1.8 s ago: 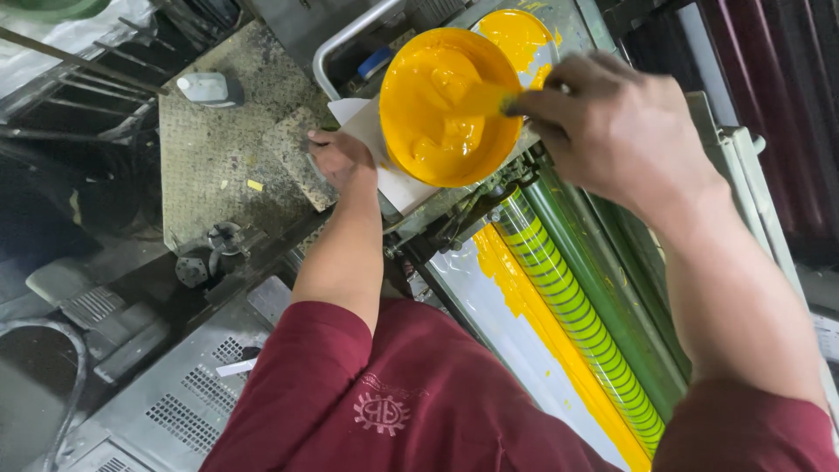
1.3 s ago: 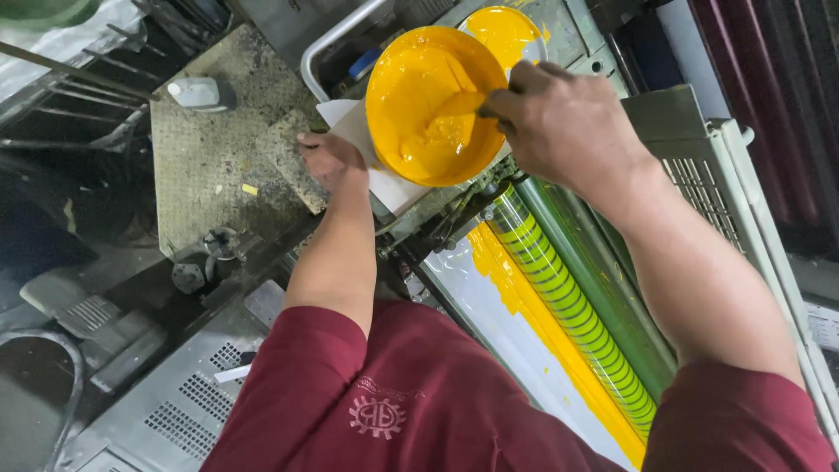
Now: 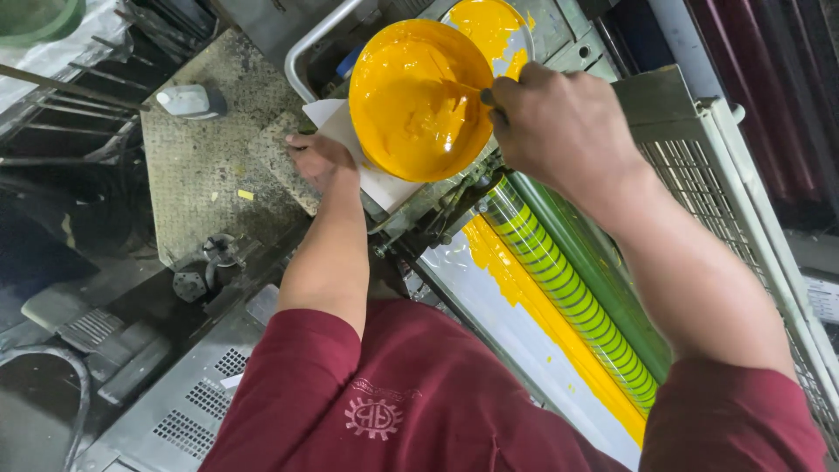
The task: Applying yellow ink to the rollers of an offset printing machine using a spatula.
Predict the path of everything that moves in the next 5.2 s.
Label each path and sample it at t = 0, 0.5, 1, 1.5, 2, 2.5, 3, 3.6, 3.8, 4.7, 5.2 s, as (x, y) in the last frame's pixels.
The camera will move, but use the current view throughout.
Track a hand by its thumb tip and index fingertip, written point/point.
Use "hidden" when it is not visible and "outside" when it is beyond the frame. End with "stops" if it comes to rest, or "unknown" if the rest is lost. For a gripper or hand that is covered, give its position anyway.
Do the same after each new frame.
ink spatula with dark handle: (477, 93) (473, 129) (449, 128) (422, 143) (466, 151) (464, 122) (495, 98) (480, 121) (472, 129) (427, 149) (423, 149)
right hand: (493, 115)/(507, 101) (490, 136)/(516, 138) (479, 150)/(466, 137) (456, 177)/(429, 159) (520, 180)/(476, 153) (491, 144)/(476, 122) (524, 115)/(531, 88) (500, 127)/(514, 111) (492, 136)/(509, 120) (457, 170)/(474, 147) (463, 158)/(463, 169)

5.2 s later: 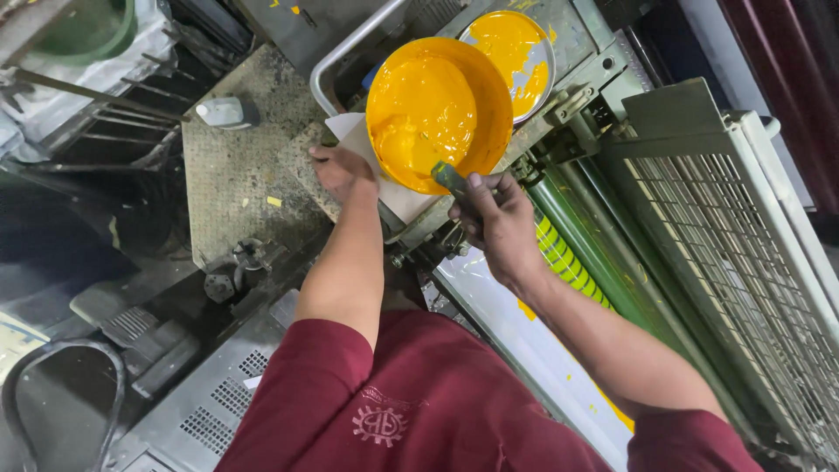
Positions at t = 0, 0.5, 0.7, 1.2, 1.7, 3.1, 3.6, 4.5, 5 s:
ink spatula with dark handle: (437, 168) (483, 152) (482, 151) (491, 157) (476, 172) outside outside outside outside
left hand: (309, 146)/(321, 153) (307, 148)/(314, 155) (305, 149)/(311, 155) (270, 164)/(304, 163) (218, 244)/(242, 244) outside outside outside outside
right hand: (475, 177)/(476, 187) (526, 169)/(496, 197) (500, 187)/(517, 170) (512, 188)/(506, 183) (507, 198)/(487, 223) outside outside outside outside

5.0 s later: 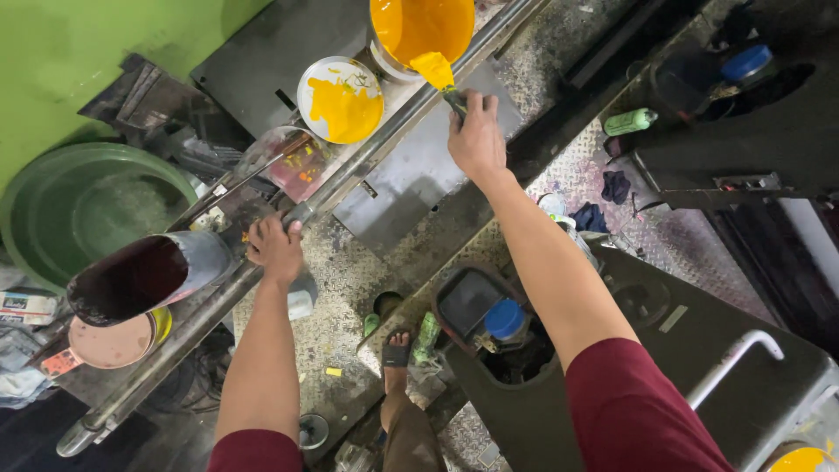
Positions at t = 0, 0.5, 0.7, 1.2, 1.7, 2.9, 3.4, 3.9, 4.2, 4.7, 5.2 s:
ink spatula with dark handle: (446, 87) (456, 91) (462, 88) (455, 46) (448, 78) (594, 66) (814, 387) outside outside outside outside
left hand: (298, 225)/(281, 214) (297, 226)/(280, 214) (298, 226)/(280, 214) (300, 228)/(284, 215) (301, 228)/(287, 215) (302, 222)/(282, 212) (414, 306)/(393, 289) outside outside outside outside
right hand: (454, 114)/(465, 93) (468, 118)/(476, 98) (475, 113)/(483, 96) (473, 63)/(457, 71) (466, 96)/(450, 103) (576, 64)/(609, 50) unknown

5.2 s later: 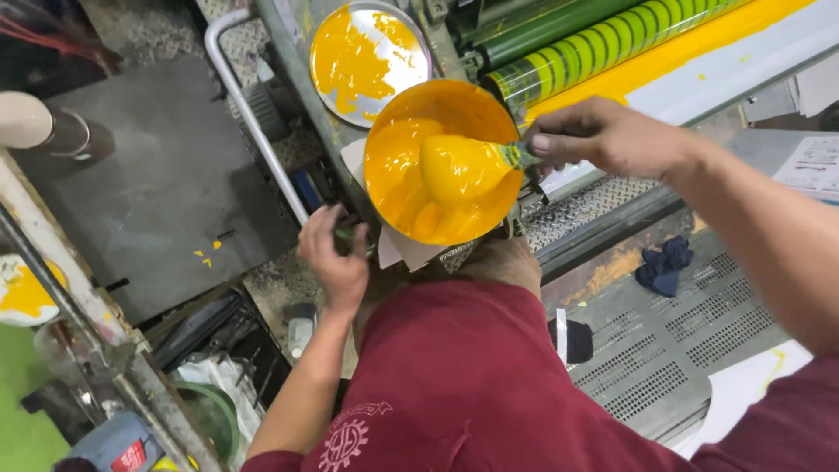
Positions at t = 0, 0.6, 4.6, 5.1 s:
ink spatula with dark handle: (505, 157) (509, 176) outside outside
left hand: (371, 227)/(343, 211) (306, 214)/(294, 208) (354, 267)/(342, 264) (396, 279)/(378, 284)
right hand: (531, 154)/(523, 164) (541, 198)/(551, 170) outside outside

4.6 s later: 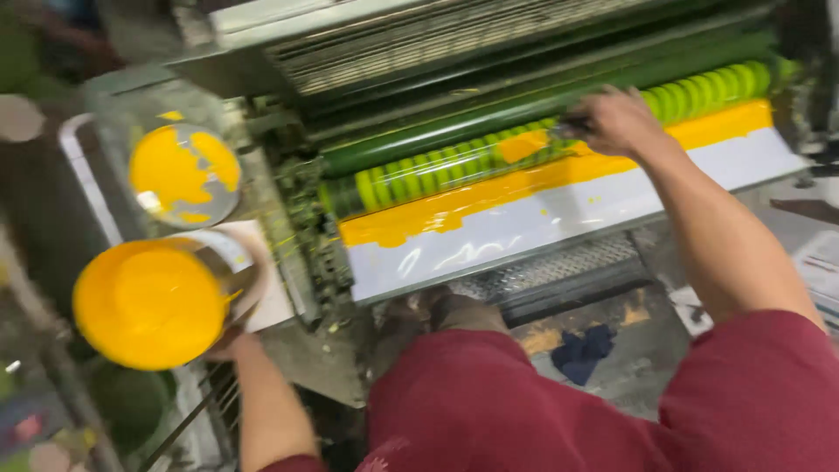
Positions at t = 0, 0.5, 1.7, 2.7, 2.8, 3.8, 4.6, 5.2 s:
ink spatula with dark handle: (548, 136) (358, 175) (134, 313) (158, 303) (153, 300) (340, 241) (548, 135) (565, 134)
left hand: (187, 326)/(185, 317) (188, 355)/(175, 356) (221, 353)/(179, 345) (200, 369)/(176, 363) (208, 368)/(186, 361) (270, 357)/(268, 352) (385, 373)/(379, 372) (391, 363)/(384, 362)
right hand: (565, 141)/(560, 126) (381, 185)/(378, 177) (138, 303)/(133, 289) (193, 309)/(177, 292) (198, 295)/(162, 290) (368, 249)/(363, 241) (555, 134)/(560, 112) (592, 129)/(575, 114)

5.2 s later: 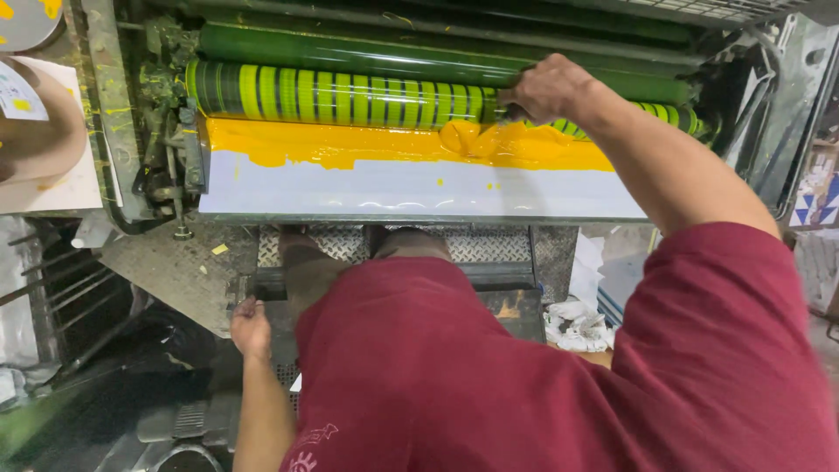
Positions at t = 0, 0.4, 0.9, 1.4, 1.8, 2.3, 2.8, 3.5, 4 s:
ink spatula with dark handle: (488, 121) (458, 97) (406, 91) (414, 101) outside outside outside outside outside
left hand: (259, 301)/(253, 298) (254, 310)/(247, 305) (232, 303)/(228, 302) (179, 275)/(173, 270) (76, 228)/(64, 217) outside outside (102, 284)/(98, 281) (175, 315)/(179, 313)
right hand: (512, 124)/(504, 103) (460, 87)/(463, 68) (409, 79)/(413, 59) (424, 105)/(426, 106) outside outside outside outside outside

